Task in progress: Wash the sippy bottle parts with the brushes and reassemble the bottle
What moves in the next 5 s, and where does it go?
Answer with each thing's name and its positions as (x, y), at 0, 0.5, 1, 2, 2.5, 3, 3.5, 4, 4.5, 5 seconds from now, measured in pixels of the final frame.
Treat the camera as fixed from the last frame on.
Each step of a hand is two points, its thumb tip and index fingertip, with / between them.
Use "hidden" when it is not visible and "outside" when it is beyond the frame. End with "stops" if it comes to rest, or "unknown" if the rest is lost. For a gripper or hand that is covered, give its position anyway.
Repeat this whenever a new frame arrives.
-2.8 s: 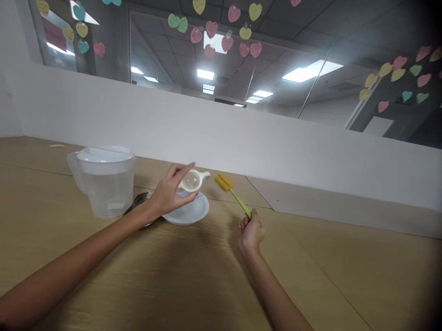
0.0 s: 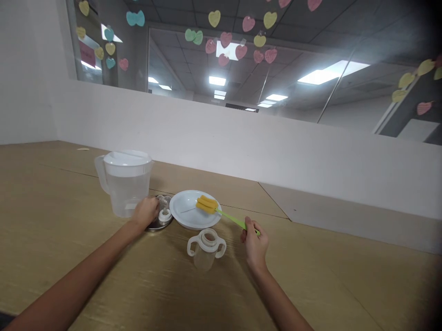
yellow sponge brush with green handle: (224, 214) (241, 212) (224, 223) stops
thin wire straw brush: (191, 209) (191, 209) (191, 209) (208, 200) (206, 191) (243, 157) (231, 161) (212, 173) (213, 171) (207, 173)
weighted straw with translucent disc: hidden (169, 185) (176, 186) (200, 175) (195, 169) (202, 178) (207, 181) (201, 179) (203, 184) (203, 180)
left hand: (156, 204)/(158, 208) (161, 195)/(168, 186) (168, 196)/(173, 186) (196, 178)/(198, 177) (191, 173)/(193, 174) (200, 180)/(202, 181) (204, 182)/(208, 184) (201, 180)/(206, 181) (201, 185)/(206, 186) (202, 184)/(205, 187)
right hand: (247, 216)/(247, 231) (253, 219)/(251, 225) (226, 230)/(226, 233) (218, 198)/(218, 200) (204, 189)/(200, 191) (233, 167)/(227, 173) (219, 171)/(214, 177) (205, 180)/(199, 184) (219, 170)/(213, 177) (208, 174)/(205, 182)

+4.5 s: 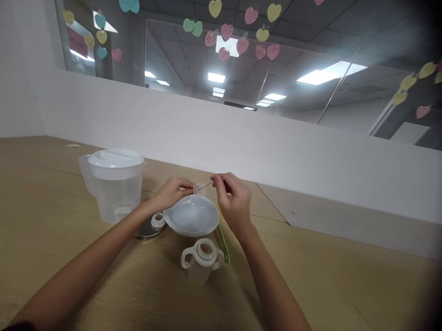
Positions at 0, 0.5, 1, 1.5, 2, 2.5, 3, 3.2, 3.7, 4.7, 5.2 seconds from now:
thin wire straw brush: (211, 183) (204, 184) (229, 178) (268, 181) (249, 181) (227, 183) (221, 182) (216, 185) (233, 178) (230, 186) (199, 209)
weighted straw with translucent disc: (199, 190) (199, 186) (205, 187) (193, 206) (198, 213) (200, 188) (205, 189) (207, 189) (210, 186) (200, 214) (196, 181)
left hand: (197, 190)/(202, 191) (198, 190)/(201, 192) (201, 189)/(204, 190) (190, 204)/(193, 206) (197, 212)/(197, 216) (199, 189)/(200, 194) (205, 189)/(210, 191) (207, 189)/(213, 190) (203, 190)/(207, 190) (196, 212)/(198, 215) (194, 184)/(196, 184)
right hand: (217, 177)/(211, 184) (205, 179)/(202, 188) (247, 168)/(236, 177) (306, 162)/(292, 181) (271, 163)/(258, 172) (253, 169)/(240, 176) (230, 176)/(223, 184) (218, 178)/(215, 190) (252, 167)/(240, 174) (243, 168)/(238, 176) (213, 199)/(216, 206)

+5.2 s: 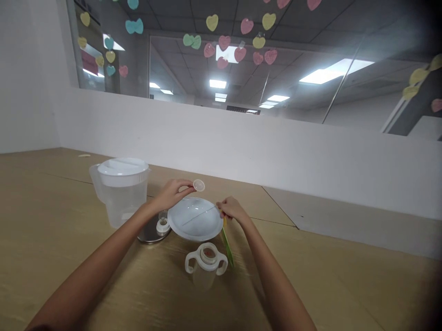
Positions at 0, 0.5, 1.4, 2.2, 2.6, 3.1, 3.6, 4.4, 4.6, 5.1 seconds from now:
thin wire straw brush: (202, 213) hidden hidden hidden hidden (194, 221) stops
weighted straw with translucent disc: (198, 186) (219, 204) (225, 219) (229, 227) (233, 231) (230, 230) (231, 230) (211, 250) stops
white screw collar with nipple: (163, 225) (163, 225) (163, 225) (163, 225) (163, 225) (163, 225) (163, 225) (163, 225) (162, 227) (187, 202)
left hand: (196, 189)/(198, 189) (217, 211)/(220, 210) (223, 226)/(222, 229) (228, 236)/(234, 240) (217, 244)/(222, 246) (225, 251)/(227, 256) (214, 248)/(214, 251) (160, 218)/(162, 219) (162, 224)/(163, 224) (176, 198)/(175, 200)
right hand: (217, 203)/(220, 211) (214, 210)/(214, 200) (218, 219)/(226, 226) (227, 225)/(231, 230) (230, 228)/(232, 232) (223, 228)/(229, 234) (226, 229)/(231, 233) (211, 258)/(210, 241) (211, 236)/(217, 239) (202, 214)/(198, 201)

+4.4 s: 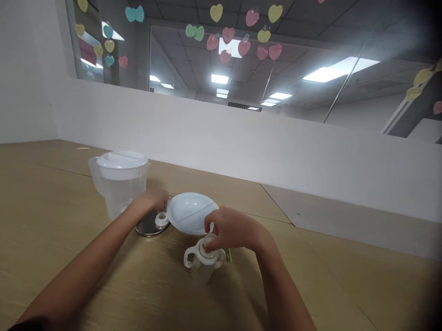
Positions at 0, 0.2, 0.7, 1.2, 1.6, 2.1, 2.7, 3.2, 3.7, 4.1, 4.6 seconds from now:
clear sippy bottle with white handles: (203, 262) (203, 262) (203, 262) (203, 262) (203, 262) (206, 262) (200, 258) (198, 256) (197, 252) (195, 251) (194, 251)
white screw collar with nipple: (162, 220) (161, 220) (183, 195) (205, 195) (207, 196) (218, 217) (205, 232) (201, 242) (200, 238) (198, 237) (195, 240)
left hand: (160, 211)/(162, 212) (161, 217)/(162, 218) (176, 192)/(174, 193) (198, 189)/(197, 195) (200, 192)/(201, 192) (204, 267)/(203, 220) (200, 253)/(196, 218) (203, 265)/(201, 232) (199, 257)/(197, 221) (201, 258)/(197, 223) (201, 257)/(189, 215)
right hand: (208, 250)/(208, 234) (210, 230)/(215, 232) (202, 207)/(198, 195) (199, 204)/(197, 172) (200, 200)/(199, 181) (211, 225)/(210, 214) (209, 234)/(203, 229) (204, 239)/(199, 229) (198, 226)/(198, 224) (197, 245)/(193, 224) (194, 232)/(195, 222)

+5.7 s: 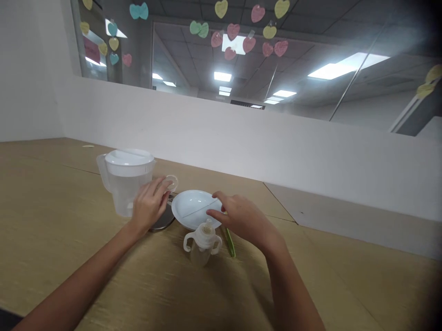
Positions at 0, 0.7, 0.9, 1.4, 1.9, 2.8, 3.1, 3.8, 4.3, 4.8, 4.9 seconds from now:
clear dome cap: (171, 183) (209, 226) (208, 227) (207, 228) (207, 228) (208, 223) (208, 222) (219, 207) (209, 214) (199, 213) (199, 213)
left hand: (169, 194)/(172, 184) (204, 250)/(204, 221) (204, 248)/(203, 219) (205, 249)/(204, 222) (206, 249)/(205, 226) (205, 250)/(205, 229) stops
right hand: (210, 209)/(213, 201) (214, 239)/(200, 222) (212, 239)/(197, 225) (211, 241)/(198, 226) (209, 241)/(200, 226) (207, 238)/(201, 218) (205, 237)/(201, 222) (213, 220)/(210, 201) (203, 221)/(203, 214) (204, 205)/(208, 218) (197, 222)/(207, 229)

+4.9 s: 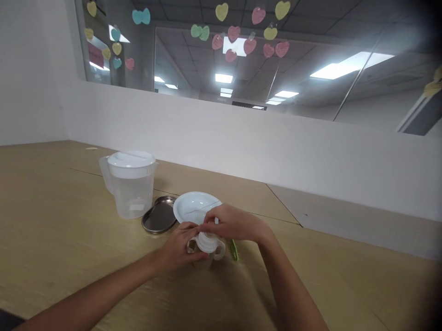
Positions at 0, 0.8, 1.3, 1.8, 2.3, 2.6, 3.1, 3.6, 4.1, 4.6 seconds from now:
white screw collar with nipple: (208, 239) (209, 240) (210, 235) (223, 212) (208, 237) (212, 229) (230, 191) (220, 212) (214, 202) (191, 213)
left hand: (206, 256)/(207, 231) (208, 256)/(208, 231) (207, 256)/(208, 231) (207, 257)/(208, 226) (207, 256)/(208, 227) (207, 256)/(209, 230) (208, 257)/(208, 226) (207, 257)/(209, 226) (207, 259)/(210, 226) (193, 223)/(191, 203)
right hand: (199, 225)/(209, 231) (204, 228)/(215, 229) (218, 226)/(211, 228) (229, 205)/(220, 204) (206, 247)/(202, 232) (209, 239)/(207, 227) (223, 192)/(226, 189) (214, 216)/(215, 207) (215, 196)/(208, 197) (191, 213)/(187, 200)

